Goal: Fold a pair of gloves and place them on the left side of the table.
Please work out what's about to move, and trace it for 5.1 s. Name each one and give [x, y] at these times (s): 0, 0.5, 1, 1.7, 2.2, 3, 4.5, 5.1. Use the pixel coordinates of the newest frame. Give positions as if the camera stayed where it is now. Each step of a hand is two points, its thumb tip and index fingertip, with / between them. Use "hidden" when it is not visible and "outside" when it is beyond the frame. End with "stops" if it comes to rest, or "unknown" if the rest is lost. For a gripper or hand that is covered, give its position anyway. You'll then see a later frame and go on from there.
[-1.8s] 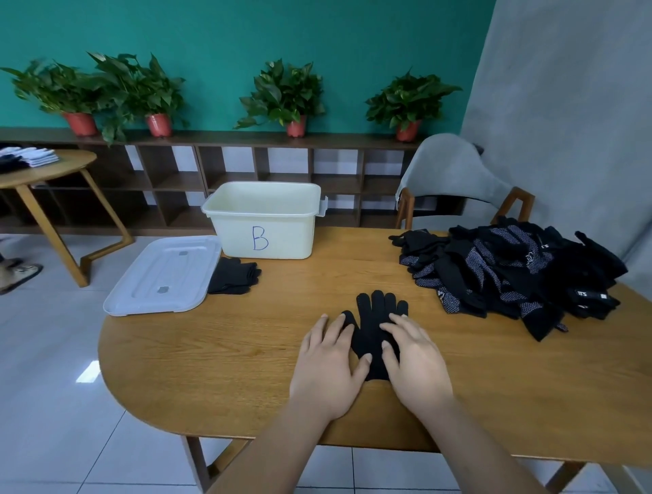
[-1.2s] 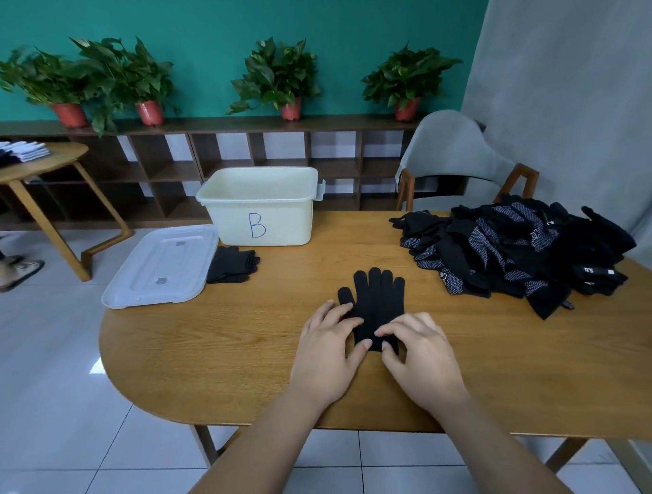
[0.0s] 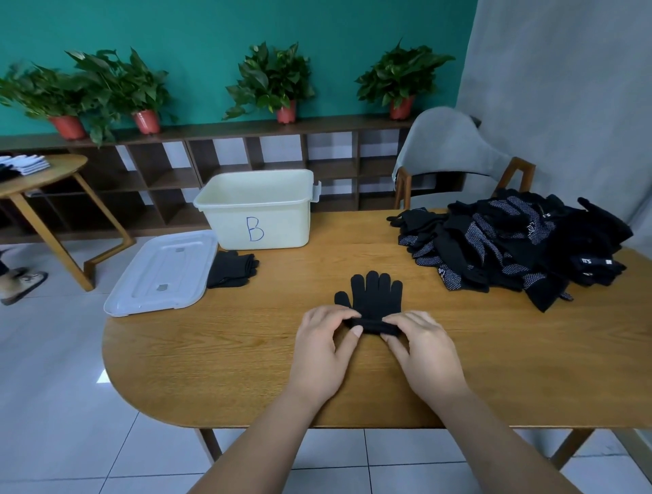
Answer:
pair of black gloves: [373, 305] [382, 319] [383, 321] [374, 317] [336, 316] [259, 311] [236, 262] [230, 263]
left hand: [358, 327]/[357, 312] [351, 332]/[354, 307] [369, 343]/[367, 316] [371, 342]/[371, 330] [312, 317]/[321, 302] [232, 314]/[241, 299] [250, 279]/[234, 257] [317, 291]/[305, 261]
right hand: [386, 336]/[383, 323] [399, 319]/[408, 304] [403, 310]/[411, 299] [393, 323]/[388, 317] [351, 339]/[347, 318] [308, 316]/[312, 294] [303, 316]/[307, 302] [348, 304]/[346, 293]

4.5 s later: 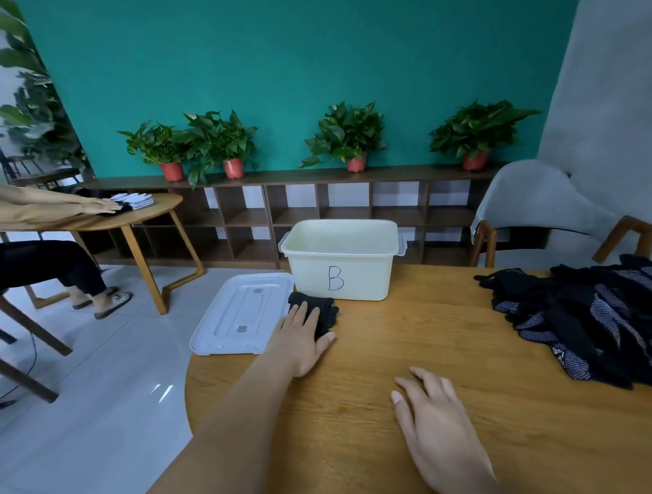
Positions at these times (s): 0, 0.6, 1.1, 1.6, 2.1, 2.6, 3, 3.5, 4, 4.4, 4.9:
black dotted glove: hidden hidden hidden [623, 319] [564, 359] [523, 380] [509, 383] [476, 372] [458, 363] stops
black dotted glove: hidden hidden hidden hidden hidden hidden hidden [648, 359] [641, 359] [635, 366] [618, 360]
left hand: [331, 332]/[314, 305] [413, 359]/[395, 321] [527, 418]/[493, 372] [527, 415]/[498, 376] [518, 407]/[494, 373] [504, 410]/[492, 404] [509, 413]/[495, 404] [505, 408]/[486, 374] [521, 413]/[489, 363] [518, 411]/[488, 366] [514, 405]/[484, 368]
right hand: [398, 389]/[395, 369] [452, 382]/[444, 365] [576, 395]/[575, 374] [576, 336]/[595, 320] [537, 396]/[527, 387] [551, 407]/[556, 410] [558, 410]/[552, 401] [577, 385]/[587, 359] [622, 366]/[633, 359] [605, 383]/[610, 361] [600, 333]/[598, 321]

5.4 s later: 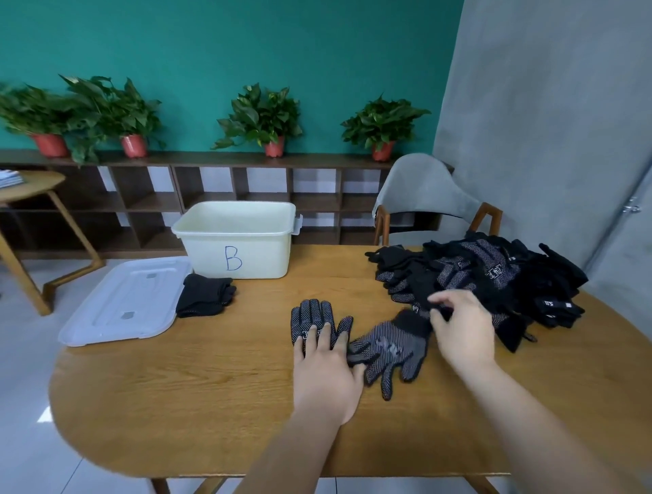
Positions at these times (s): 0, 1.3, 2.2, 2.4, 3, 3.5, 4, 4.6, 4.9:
black dotted glove: [315, 326] [315, 326] [276, 337] [275, 335] [285, 338] [297, 343] [326, 352] [370, 328] [375, 267]
black dotted glove: [392, 346] [366, 338] [343, 339] [340, 339] [345, 347] [354, 350] [335, 375] stops
left hand: [360, 355]/[343, 327] [320, 358]/[305, 326] [317, 364]/[316, 354] [311, 365]/[312, 351] [305, 370]/[303, 360] [320, 361]/[324, 362] [325, 369]/[325, 344] [337, 371]/[328, 336] [347, 373]/[335, 342]
right hand: [436, 312]/[429, 302] [346, 357]/[356, 331] [335, 356]/[332, 345] [340, 363]/[338, 352] [355, 381]/[348, 368] [336, 373]/[340, 365] [359, 365]/[356, 356] [385, 288]/[377, 272] [385, 259]/[378, 248]

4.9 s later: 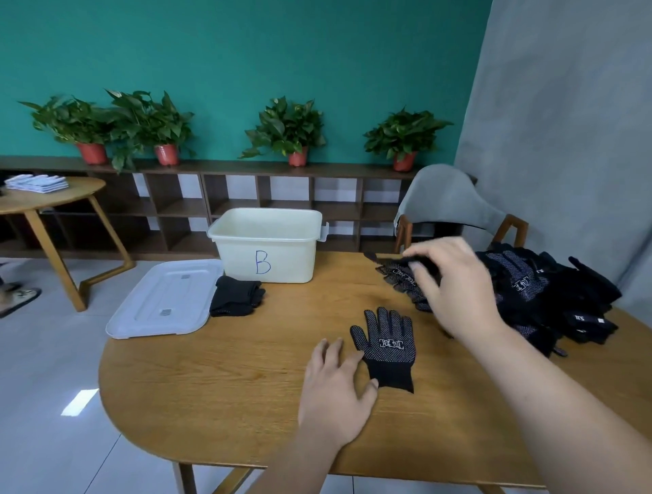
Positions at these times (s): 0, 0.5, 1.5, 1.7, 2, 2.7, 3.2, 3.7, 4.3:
black dotted glove: [405, 273] [386, 328] [380, 339] [377, 340] [372, 346] [379, 368] [383, 364] [384, 359] [378, 348]
left hand: [375, 376]/[361, 346] [370, 376]/[363, 349] [374, 376]/[360, 347] [374, 377]/[360, 347] [375, 376]/[361, 347] [362, 363]/[356, 340] [377, 375]/[366, 346] [385, 397]/[380, 377] [376, 381]/[371, 367]
right hand: [415, 266]/[408, 255] [395, 351]/[387, 341] [378, 353]/[374, 333] [375, 342]/[378, 319] [361, 328]/[369, 307] [393, 339]/[384, 327] [396, 371]/[397, 357] [395, 387]/[391, 383] [390, 390]/[393, 383]

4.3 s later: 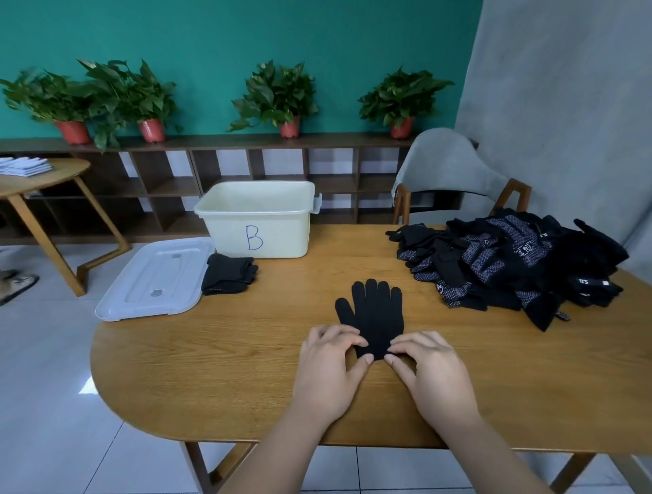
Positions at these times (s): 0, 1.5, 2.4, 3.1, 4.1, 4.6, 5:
black dotted glove: [375, 320] [399, 336] [380, 339] [296, 321] [272, 317] [237, 249] [231, 264]
left hand: [373, 353]/[368, 340] [380, 358]/[377, 327] [371, 364]/[378, 358] [268, 326]/[267, 313] [247, 314]/[260, 299] [215, 251]/[224, 240] [202, 271]/[209, 254]
right hand: [388, 361]/[391, 354] [417, 338]/[434, 318] [402, 346]/[394, 341] [303, 344]/[303, 319] [298, 326]/[302, 298] stops

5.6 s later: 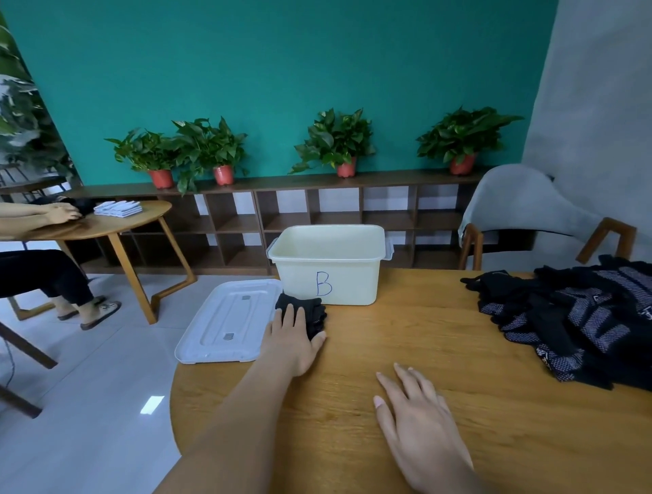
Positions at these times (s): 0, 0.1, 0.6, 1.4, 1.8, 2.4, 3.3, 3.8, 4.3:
black dotted glove: hidden hidden hidden [632, 366] [623, 361] [550, 302] [516, 380] [510, 318] [499, 376]
left hand: [321, 329]/[298, 305] [321, 328]/[297, 303] [386, 361]/[368, 322] [502, 424]/[476, 378] [501, 417]/[478, 373] [496, 414]/[475, 372] [447, 391]/[435, 359] [447, 386]/[426, 353] [472, 404]/[451, 366]
right hand: [382, 394]/[378, 363] [386, 395]/[379, 362] [428, 380]/[427, 353] [590, 379]/[600, 355] [592, 363]/[607, 353] [583, 304]/[585, 281] [527, 332]/[515, 326] [532, 330]/[518, 322] [527, 398]/[514, 385]

